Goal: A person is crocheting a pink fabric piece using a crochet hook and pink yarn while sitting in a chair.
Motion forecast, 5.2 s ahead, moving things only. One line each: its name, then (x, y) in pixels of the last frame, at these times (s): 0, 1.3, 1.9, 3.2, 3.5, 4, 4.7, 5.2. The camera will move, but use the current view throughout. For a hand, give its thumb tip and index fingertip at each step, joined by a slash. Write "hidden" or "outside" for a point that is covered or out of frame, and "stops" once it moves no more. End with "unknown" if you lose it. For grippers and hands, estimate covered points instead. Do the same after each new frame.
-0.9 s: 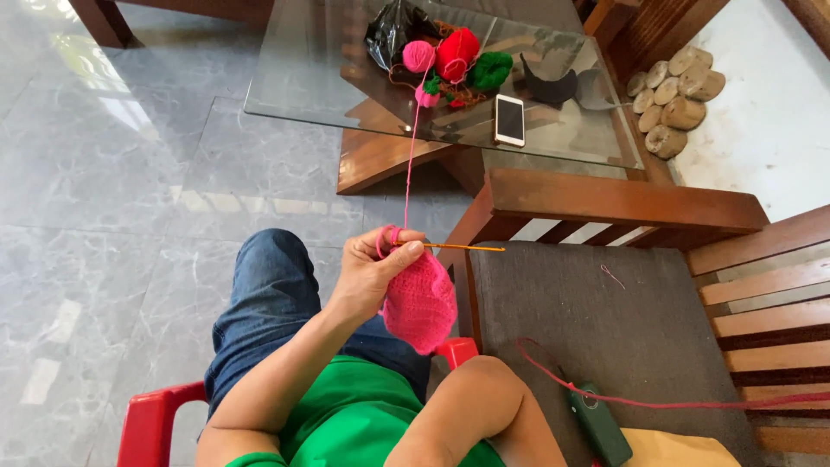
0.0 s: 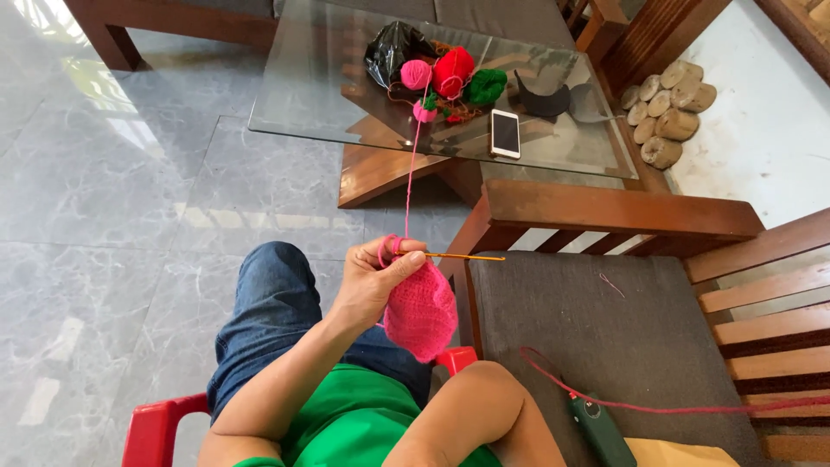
pink crocheted fabric piece: (421, 309) (403, 302) (397, 278) (404, 299) (406, 313) (402, 299) (385, 316) (394, 294)
orange crochet hook: (453, 256) (428, 246) (408, 228) (431, 232) (450, 242) (455, 256) (456, 258) (453, 265)
left hand: (427, 256)/(424, 245) (404, 248)/(401, 237) (390, 240)/(381, 229) (415, 263)/(410, 254) (420, 269)/(405, 235) (414, 276)/(384, 214) (407, 279)/(389, 217) (407, 274)/(381, 210)
right hand: (480, 463)/(460, 465) outside (430, 244)/(414, 221) (440, 244)/(420, 238) (427, 248)/(421, 237) (418, 257)/(423, 253) (433, 250)/(433, 248) (415, 260)/(418, 253)

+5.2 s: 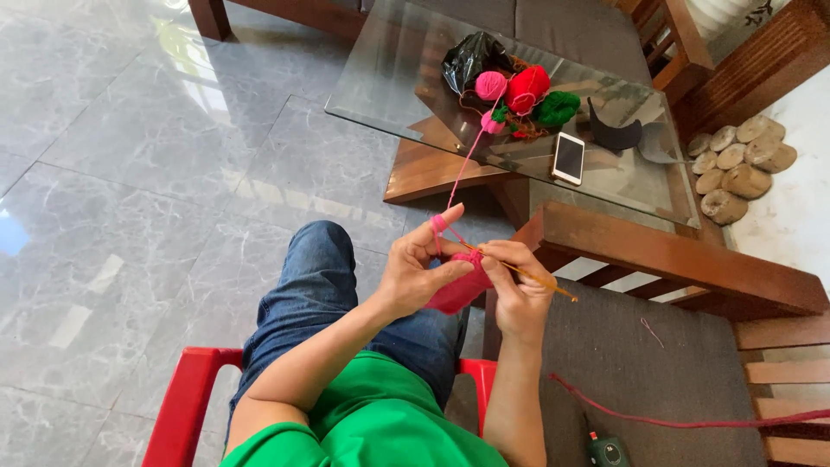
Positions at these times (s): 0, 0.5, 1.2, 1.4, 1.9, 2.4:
orange crochet hook: (520, 270) (508, 285) (529, 261) (530, 268) (515, 290) (499, 292)
left hand: (474, 270)/(461, 203) (474, 263)/(458, 205) (465, 279)/(472, 230) (464, 277)/(471, 230) (465, 256)/(468, 225) (472, 257)/(461, 210)
right hand: (482, 257)/(487, 252) (477, 253)/(479, 250) (500, 264)/(499, 260) (496, 268)/(496, 263) (477, 267)/(478, 263) (473, 257)/(473, 255)

